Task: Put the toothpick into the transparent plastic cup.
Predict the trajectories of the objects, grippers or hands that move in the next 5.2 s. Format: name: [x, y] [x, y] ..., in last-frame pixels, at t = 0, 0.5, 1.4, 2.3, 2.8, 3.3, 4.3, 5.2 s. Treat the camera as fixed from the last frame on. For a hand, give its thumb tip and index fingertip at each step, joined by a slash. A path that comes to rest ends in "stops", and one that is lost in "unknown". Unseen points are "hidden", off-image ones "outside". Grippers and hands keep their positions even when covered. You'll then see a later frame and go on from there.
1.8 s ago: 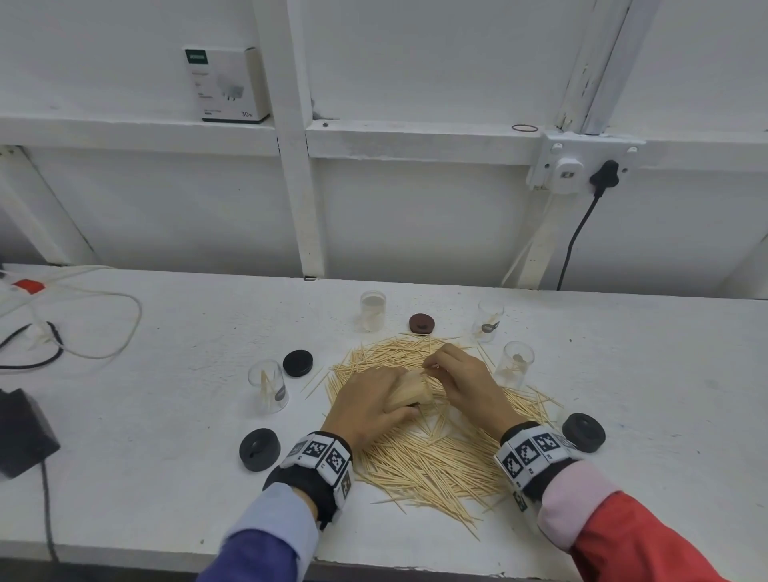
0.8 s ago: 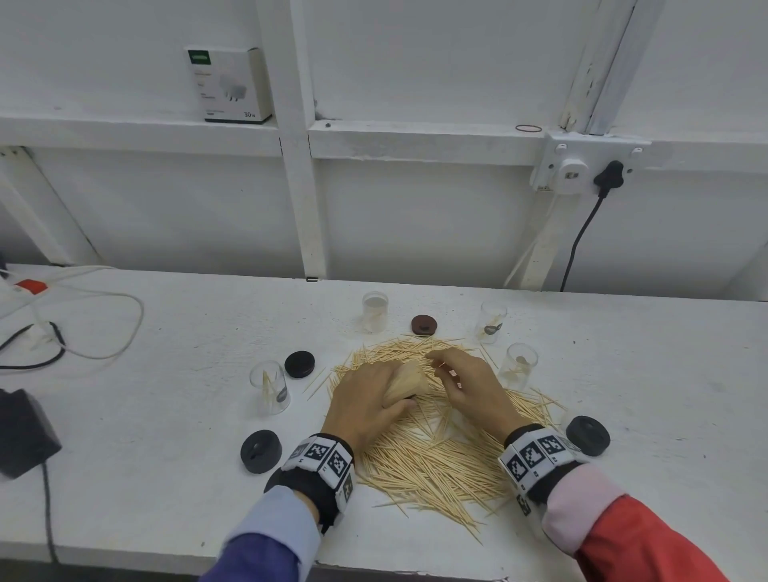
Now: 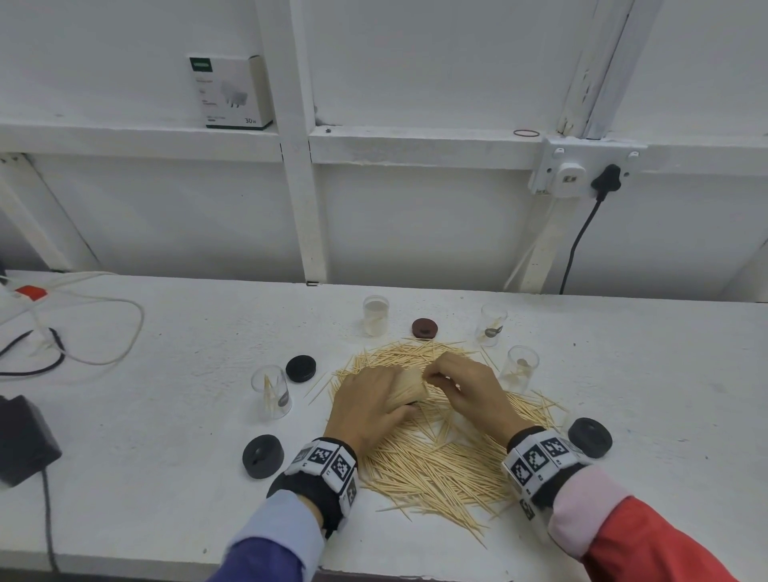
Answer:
wooden toothpick: hidden hidden [434, 389] [433, 358] [410, 359] [413, 360] stops
left hand: [418, 401]/[403, 363] [414, 396]/[399, 362] [400, 397]/[392, 362] [409, 391]/[391, 358] stops
right hand: [431, 378]/[426, 379] [430, 371]/[423, 368] [441, 382]/[447, 388] [426, 359]/[425, 359] [421, 358]/[407, 355] [419, 363]/[409, 355] [419, 365]/[413, 360] [416, 369]/[420, 360]

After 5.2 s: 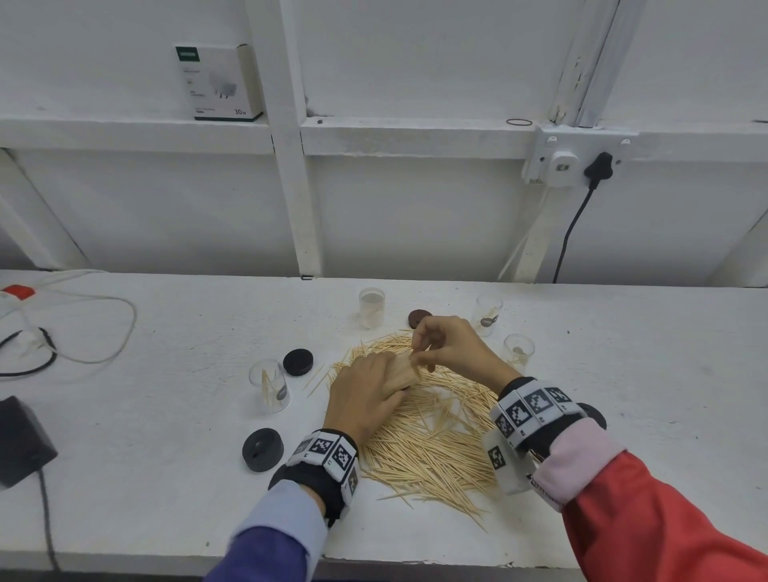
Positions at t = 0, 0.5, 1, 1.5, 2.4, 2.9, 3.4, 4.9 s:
wooden toothpick: hidden hidden hidden [444, 373] [429, 350] [414, 356] [418, 356] hidden
right hand: [413, 360]/[418, 351] [412, 351]/[414, 345] [448, 377]/[439, 376] [447, 372]/[447, 378] [422, 355]/[420, 354] [413, 362]/[414, 355] [430, 352]/[416, 353] [419, 352]/[409, 345]

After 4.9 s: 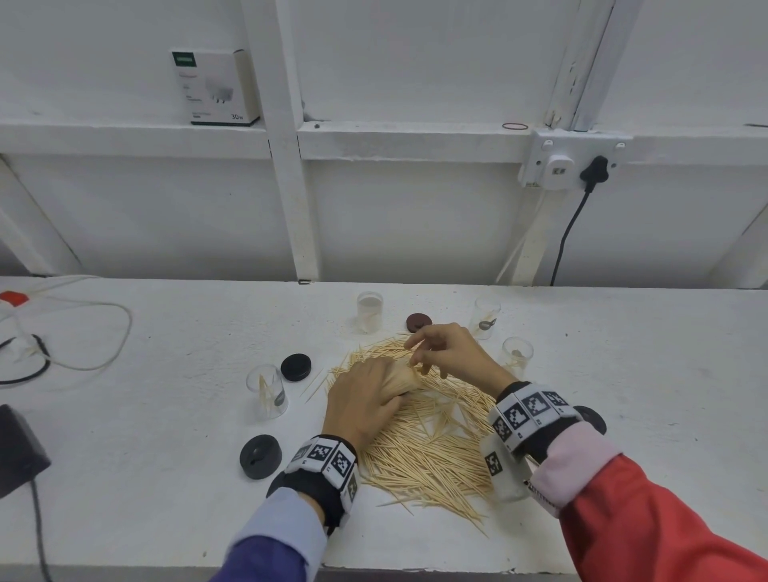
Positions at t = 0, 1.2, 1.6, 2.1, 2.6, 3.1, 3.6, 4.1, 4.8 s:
wooden toothpick: hidden [442, 351] [447, 348] [419, 366] [414, 362] [425, 344] [429, 342] [411, 349] hidden
right hand: [418, 356]/[408, 349] [435, 359]/[439, 358] [444, 366]/[447, 366] [424, 366]/[425, 368] [419, 365]/[417, 359] [425, 359]/[413, 351] [433, 356]/[419, 349] [408, 358]/[406, 346] [413, 345]/[413, 342]

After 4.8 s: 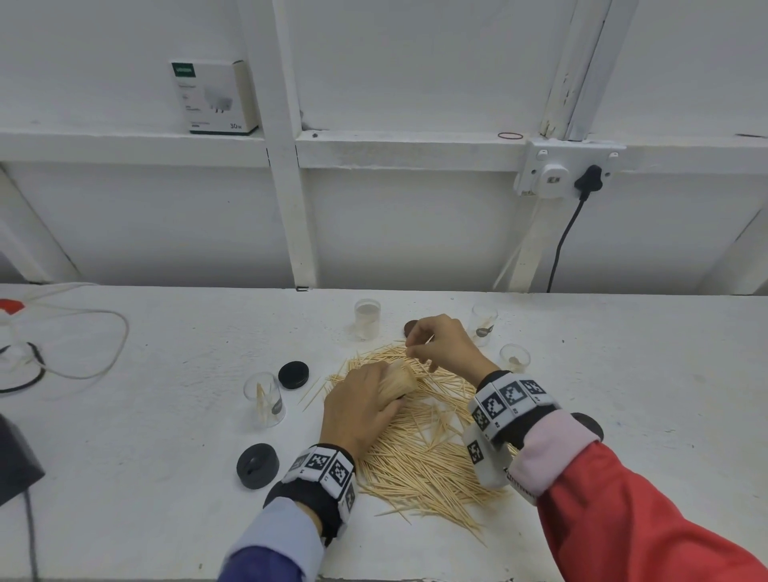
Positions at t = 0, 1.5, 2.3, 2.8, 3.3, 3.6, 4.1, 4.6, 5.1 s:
transparent plastic cup full of toothpicks: [396, 383] [394, 382] [391, 381] [396, 378] [396, 375] [395, 376] [396, 363] [400, 378] [394, 383]
wooden toothpick: hidden hidden [434, 379] [399, 349] [394, 352] hidden hidden hidden hidden
left hand: [405, 392]/[388, 361] [408, 392]/[379, 370] [399, 393]/[384, 362] [411, 392]/[390, 365] [409, 388]/[387, 360] [409, 389]/[386, 359] [396, 394]/[376, 346] [393, 397]/[380, 349] [390, 395]/[387, 361]
right hand: [410, 352]/[411, 350] [445, 381]/[438, 378] [433, 374]/[436, 375] [398, 338]/[399, 339] [397, 341]/[392, 342] [394, 346]/[391, 347] [406, 379]/[405, 350] [417, 400]/[410, 364] [421, 376]/[412, 364]

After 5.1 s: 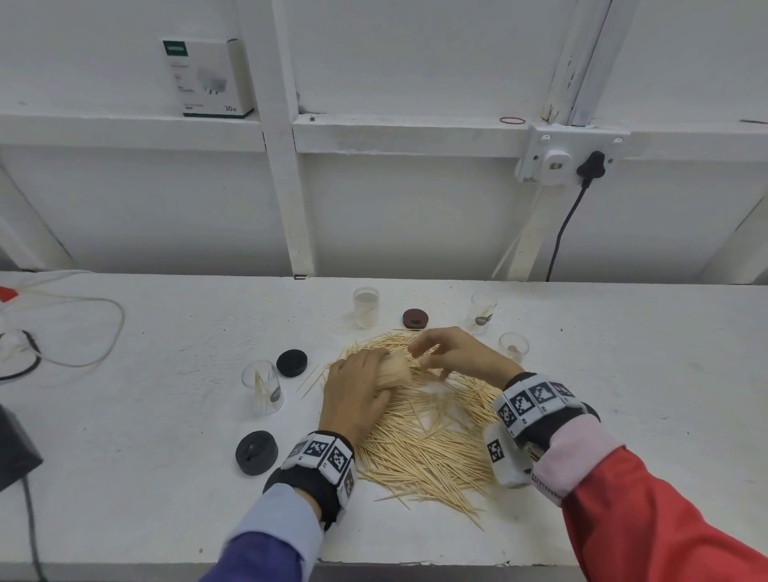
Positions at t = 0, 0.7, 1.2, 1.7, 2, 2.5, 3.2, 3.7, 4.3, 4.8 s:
wooden toothpick: hidden hidden [445, 353] [428, 345] [434, 342] [410, 345] [419, 335] [407, 350] hidden hidden
left hand: [389, 383]/[386, 349] [384, 384]/[378, 351] [386, 381]/[378, 351] [394, 383]/[383, 350] [398, 383]/[386, 350] [407, 382]/[389, 352] [408, 387]/[393, 352] [403, 381]/[388, 348] [394, 378]/[378, 346] [391, 383]/[379, 351]
right hand: [420, 364]/[411, 352] [421, 383]/[423, 386] [435, 358]/[440, 361] [421, 346]/[424, 353] [419, 342]/[421, 348] [414, 345]/[403, 343] [423, 344]/[404, 335] [408, 351]/[407, 346] [429, 378]/[422, 375] [431, 382]/[429, 386]

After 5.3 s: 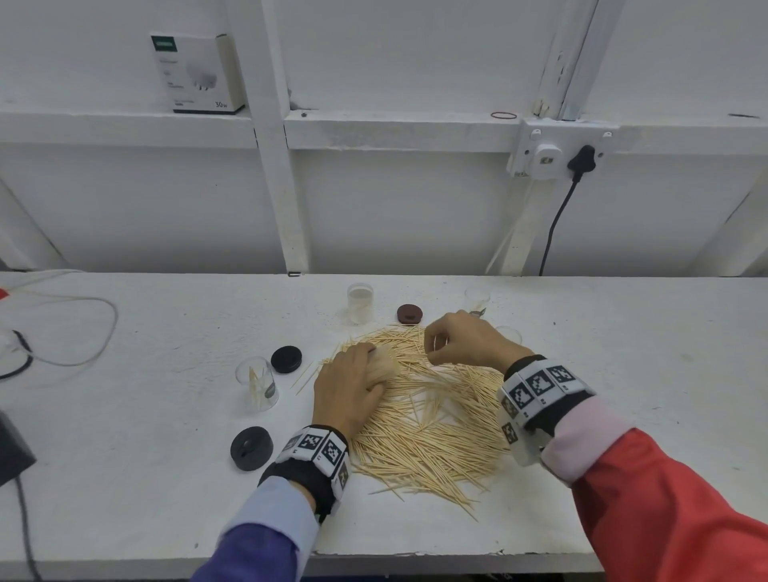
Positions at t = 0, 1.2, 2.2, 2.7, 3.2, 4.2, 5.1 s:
wooden toothpick: [436, 343] [404, 356] [397, 345] hidden hidden hidden hidden
wooden toothpick: hidden hidden hidden hidden hidden [424, 343] [407, 344]
left hand: [381, 379]/[372, 346] [390, 378]/[378, 345] [393, 375]/[380, 342] [393, 376]/[373, 344] [391, 378]/[374, 344] [392, 381]/[384, 347] [400, 383]/[388, 348]
right hand: [429, 358]/[430, 357] [400, 358]/[400, 357] [394, 348]/[395, 342] [437, 383]/[425, 375] [435, 377]/[434, 381] [420, 349]/[423, 350] [404, 346]/[405, 342]

